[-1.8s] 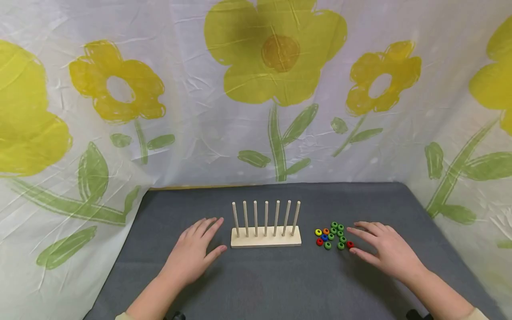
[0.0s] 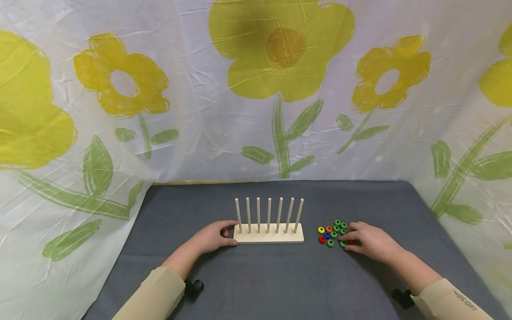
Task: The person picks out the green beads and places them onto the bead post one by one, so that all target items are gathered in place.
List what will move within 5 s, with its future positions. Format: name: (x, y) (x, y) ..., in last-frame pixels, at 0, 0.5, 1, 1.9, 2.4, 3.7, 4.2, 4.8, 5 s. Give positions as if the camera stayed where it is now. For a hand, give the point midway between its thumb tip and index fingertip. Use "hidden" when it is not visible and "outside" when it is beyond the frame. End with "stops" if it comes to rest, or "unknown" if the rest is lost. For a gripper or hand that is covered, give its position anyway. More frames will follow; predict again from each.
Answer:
green bead: (343, 244) (344, 241) (345, 237) (335, 218) (324, 208) (303, 198) (301, 199) (301, 204) (300, 208)
right hand: (334, 245) (335, 241) (336, 234) (325, 219) (314, 209) (295, 199) (293, 200) (292, 207) (293, 210)

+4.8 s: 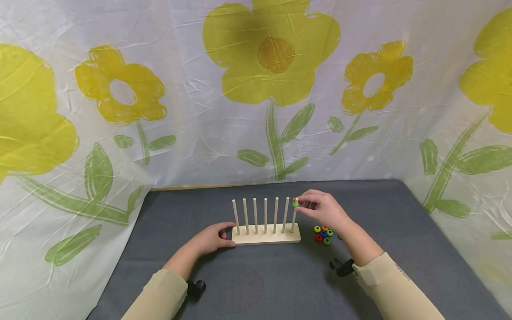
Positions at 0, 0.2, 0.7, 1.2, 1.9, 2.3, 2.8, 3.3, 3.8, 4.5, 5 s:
green bead: (296, 204) (295, 207) (294, 215) (293, 221) (293, 229) stops
right hand: (288, 207) (289, 210) (287, 217) (286, 221) (286, 228) (286, 231) (287, 227) (301, 229) (320, 233) (320, 238) (319, 240)

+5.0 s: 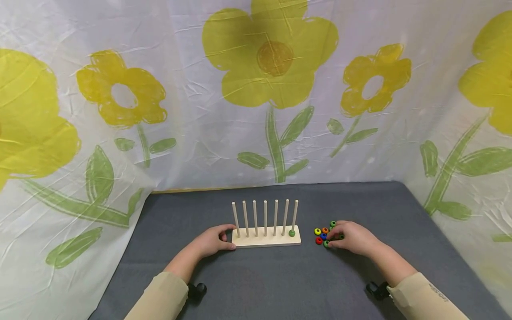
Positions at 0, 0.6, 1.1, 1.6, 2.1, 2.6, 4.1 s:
green bead: (326, 244) (327, 244) (327, 244) (326, 238) (326, 228) (326, 214) (300, 197)
right hand: (319, 242) (318, 245) (319, 244) (318, 237) (318, 226) (317, 215) (292, 199)

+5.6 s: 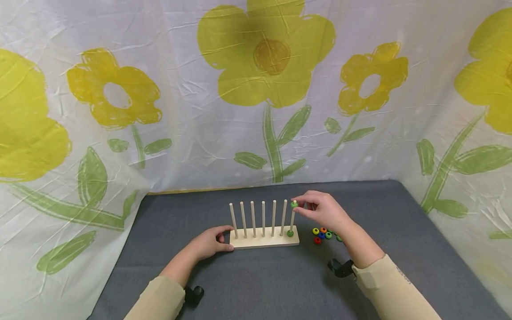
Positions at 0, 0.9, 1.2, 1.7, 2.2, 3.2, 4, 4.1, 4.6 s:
green bead: (294, 204) (292, 217) (292, 224) (291, 229) stops
right hand: (287, 206) (285, 219) (285, 224) (283, 229) (284, 229) (305, 226) (333, 233) stops

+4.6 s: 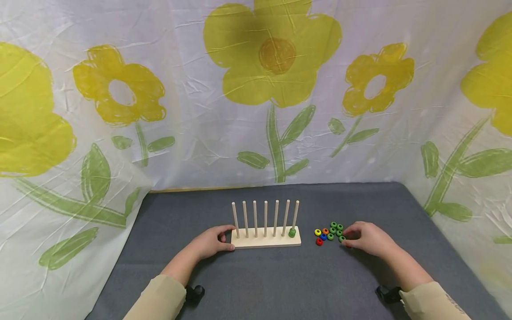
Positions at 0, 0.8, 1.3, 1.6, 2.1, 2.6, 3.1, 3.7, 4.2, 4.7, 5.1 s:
green bead: (342, 239) (342, 238) (343, 232) (341, 229) (334, 218) (319, 208) (306, 201) (300, 199) (298, 200) stops
right hand: (334, 238) (333, 238) (334, 233) (333, 228) (326, 220) (311, 210) (299, 202) (293, 201) (292, 202) stops

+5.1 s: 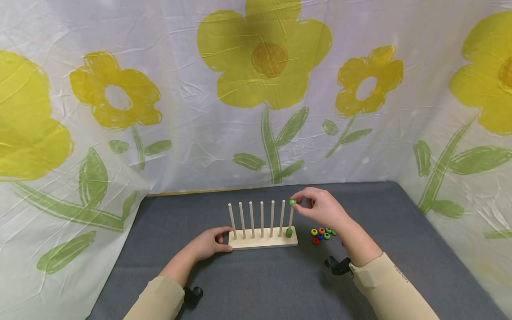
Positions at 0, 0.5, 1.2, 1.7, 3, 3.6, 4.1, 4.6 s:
green bead: (292, 203) (292, 206) (290, 219) (290, 227) stops
right hand: (286, 204) (286, 208) (285, 222) (284, 226) (291, 226) (315, 227) (332, 227) (328, 232)

